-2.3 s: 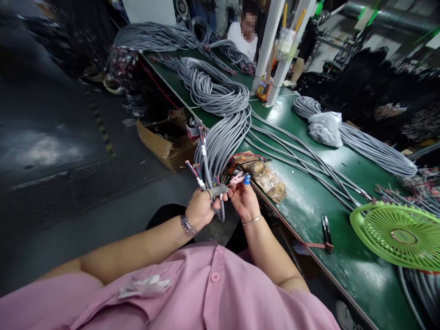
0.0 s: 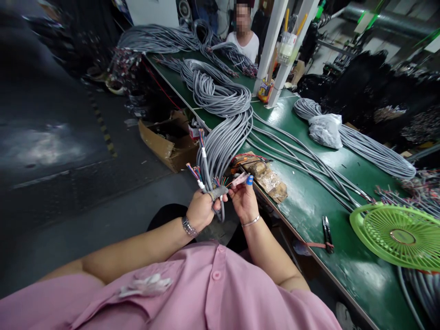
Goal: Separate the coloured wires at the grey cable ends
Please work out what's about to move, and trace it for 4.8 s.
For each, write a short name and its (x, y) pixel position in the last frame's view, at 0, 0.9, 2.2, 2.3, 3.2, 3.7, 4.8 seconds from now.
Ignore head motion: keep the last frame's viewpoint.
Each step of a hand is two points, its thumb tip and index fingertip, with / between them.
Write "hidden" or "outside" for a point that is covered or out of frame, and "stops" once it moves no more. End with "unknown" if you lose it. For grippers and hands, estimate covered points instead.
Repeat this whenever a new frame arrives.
bunch of grey cables with coloured wire ends: (208, 178) (161, 201) (169, 183) (178, 182) (216, 193) (210, 182) (209, 182)
left hand: (225, 191)/(224, 194) (183, 204)/(191, 202) (189, 200)/(198, 196) (198, 200)/(206, 202) (224, 211)/(217, 217) (221, 195)/(220, 201) (221, 197)/(216, 207)
right hand: (250, 177)/(240, 180) (234, 213)/(231, 208) (214, 226)/(211, 231) (214, 226)/(212, 231) (223, 203)/(226, 203) (227, 198)/(230, 201) (226, 196)/(226, 199)

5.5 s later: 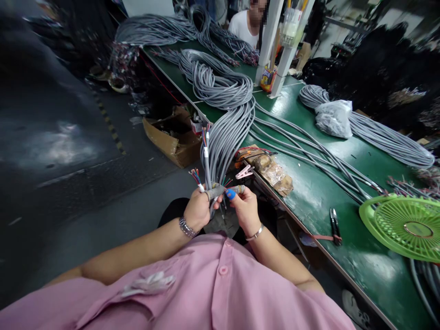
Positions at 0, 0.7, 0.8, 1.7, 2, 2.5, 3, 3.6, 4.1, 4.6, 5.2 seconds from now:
bunch of grey cables with coloured wire ends: (208, 177) (213, 174) (216, 173) (225, 171) (225, 171) (216, 174) (221, 171) (215, 172) (218, 170) (212, 172) (215, 172)
left hand: (223, 190)/(219, 194) (224, 190)/(225, 194) (226, 189)/(226, 194) (231, 187)/(229, 189) (230, 188)/(228, 190) (228, 188)/(223, 194) (233, 187)/(226, 192) (228, 186)/(227, 190) stops
right hand: (227, 191)/(230, 193) (255, 173)/(243, 179) (251, 171)/(240, 175) (255, 167)/(243, 169) (260, 168)/(244, 172) (252, 170)/(243, 175) (251, 169)/(242, 173) (253, 173)/(245, 177) (253, 169)/(244, 172) stops

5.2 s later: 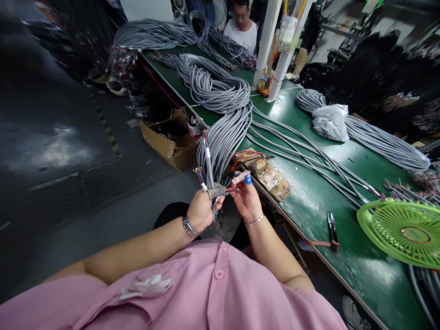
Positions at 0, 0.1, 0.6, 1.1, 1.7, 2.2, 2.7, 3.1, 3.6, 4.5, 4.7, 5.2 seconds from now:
bunch of grey cables with coloured wire ends: (210, 177) (208, 176) (210, 175) (212, 176) (206, 174) (209, 175) (208, 178) (215, 186) (209, 183) (206, 180) (203, 178) (214, 177)
left hand: (224, 191)/(220, 195) (222, 192)/(218, 195) (225, 190)/(222, 193) (227, 190)/(223, 193) (221, 188)/(217, 191) (225, 188)/(221, 190) (222, 192)/(219, 194) (227, 203)/(223, 207) (225, 197)/(222, 200) (218, 192)/(216, 194) (217, 190)/(214, 192) (224, 189)/(223, 190)
right hand: (247, 174)/(240, 178) (248, 175)/(238, 178) (248, 174)/(240, 179) (247, 175)/(241, 176) (247, 177)/(241, 178) (249, 174)/(242, 176) (248, 177)/(235, 185) (228, 198)/(231, 200) (244, 192)/(241, 192) (225, 193)/(228, 195) (224, 193)/(227, 196) (250, 174)/(239, 177)

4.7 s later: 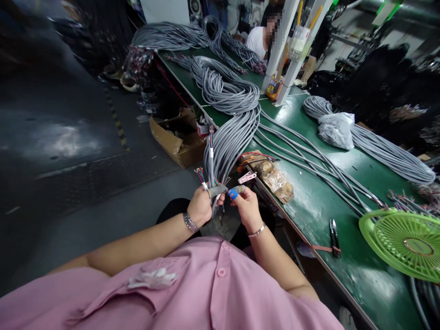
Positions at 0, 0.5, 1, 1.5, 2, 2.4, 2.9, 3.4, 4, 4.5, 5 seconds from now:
bunch of grey cables with coloured wire ends: (211, 176) (222, 175) (226, 176) (222, 176) (224, 174) (224, 174) (218, 176) (220, 175) (216, 178) (216, 179) (218, 175)
left hand: (224, 188)/(220, 190) (231, 188)/(230, 189) (236, 190)/(232, 194) (231, 189)/(229, 191) (234, 189)/(231, 190) (234, 189)/(230, 191) (228, 186)/(229, 190) (232, 187)/(229, 188) (227, 191)/(225, 193) (228, 193)/(224, 195) (231, 190)/(228, 190)
right hand: (231, 192)/(233, 195) (257, 175)/(245, 178) (254, 174)/(245, 176) (254, 176)/(246, 178) (257, 173)/(245, 176) (257, 173)/(245, 175) (255, 177)/(246, 178) (253, 175)/(247, 177) (243, 188)/(237, 189) (237, 194)/(237, 195) (250, 179)/(245, 184)

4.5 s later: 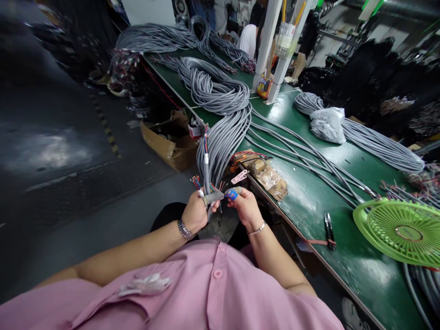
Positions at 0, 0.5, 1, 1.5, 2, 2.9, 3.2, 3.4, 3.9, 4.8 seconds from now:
bunch of grey cables with coloured wire ends: (207, 181) (210, 176) (214, 177) (208, 184) (219, 194) (214, 189) (205, 183) (203, 181) (216, 175) (212, 176)
left hand: (220, 193)/(217, 196) (223, 191)/(220, 190) (225, 189)/(223, 192) (219, 195)/(217, 197) (228, 213)/(222, 216) (224, 204)/(221, 208) (218, 194)/(217, 200) (216, 192)/(214, 197) (226, 189)/(225, 193) (222, 191)/(221, 196)
right hand: (229, 194)/(230, 195) (242, 178)/(238, 183) (247, 172)/(239, 175) (239, 195)/(232, 202) (226, 201)/(230, 204) (227, 195)/(230, 198) (226, 194)/(228, 196) (236, 188)/(232, 194) (249, 173)/(237, 177) (248, 173)/(238, 175)

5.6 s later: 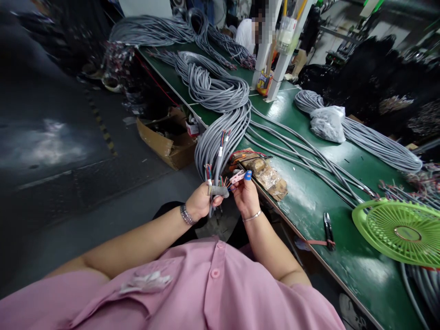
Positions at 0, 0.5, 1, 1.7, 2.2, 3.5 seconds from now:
bunch of grey cables with coloured wire ends: (217, 175) (210, 176) (214, 174) (209, 173) (210, 176) (181, 192)
pink spring clip: (237, 177) (237, 177) (237, 177) (238, 177) (239, 178) (224, 193)
left hand: (225, 190)/(224, 191) (218, 187)/(218, 194) (226, 188)/(222, 191) (223, 185)/(220, 187) (223, 190)/(221, 192) (187, 222)/(197, 208)
right hand: (249, 171)/(239, 175) (244, 175)/(237, 177) (246, 173)/(238, 175) (244, 175)/(238, 178) (250, 176)/(238, 179) (208, 230)/(202, 220)

